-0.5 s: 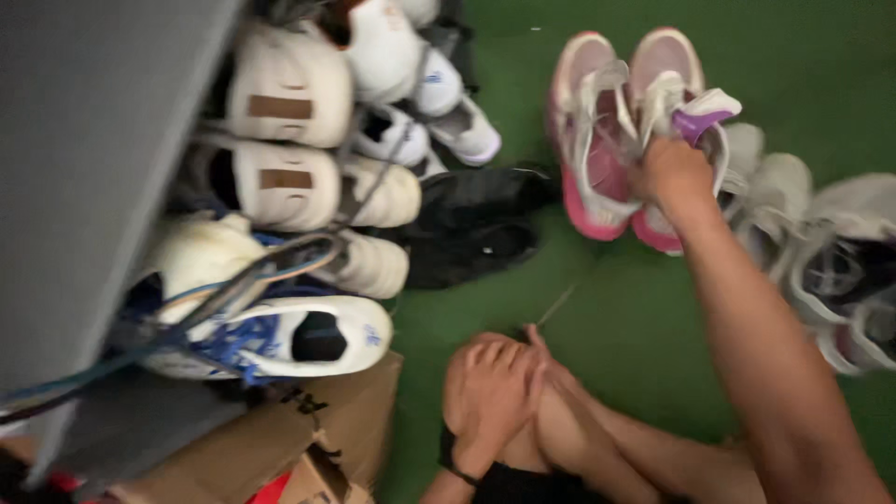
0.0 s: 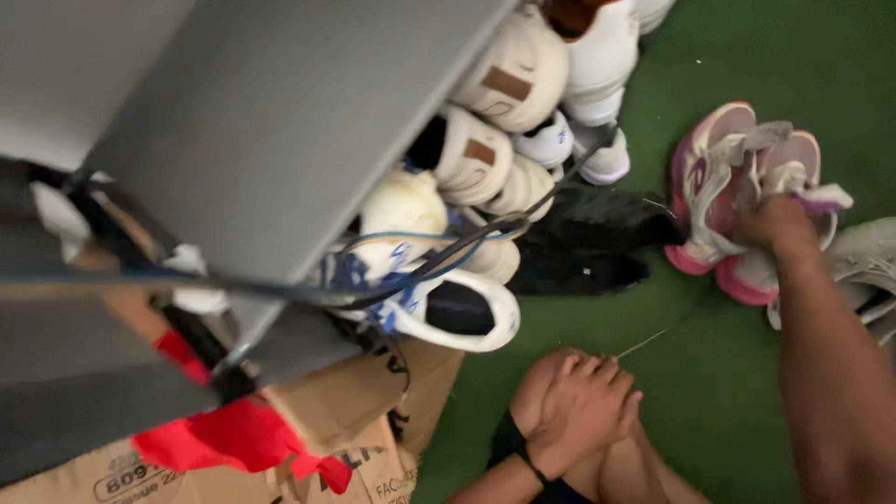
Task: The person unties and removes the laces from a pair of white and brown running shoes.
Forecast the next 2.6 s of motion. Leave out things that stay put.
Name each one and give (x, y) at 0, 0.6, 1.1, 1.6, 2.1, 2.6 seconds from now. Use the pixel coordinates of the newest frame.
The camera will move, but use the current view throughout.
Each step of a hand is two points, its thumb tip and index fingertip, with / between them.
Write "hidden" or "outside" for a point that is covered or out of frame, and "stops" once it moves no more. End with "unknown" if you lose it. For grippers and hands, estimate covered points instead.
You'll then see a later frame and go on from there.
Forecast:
pair of white and brown running shoes: (602, 42) (602, 42) (594, 14) (737, 19) (782, 358) (712, 377)
right hand: (734, 204)/(748, 231) (594, 98)/(576, 13) (654, 18)/outside (599, 370)/(587, 357) (713, 445)/(754, 409) (708, 452)/(728, 442)

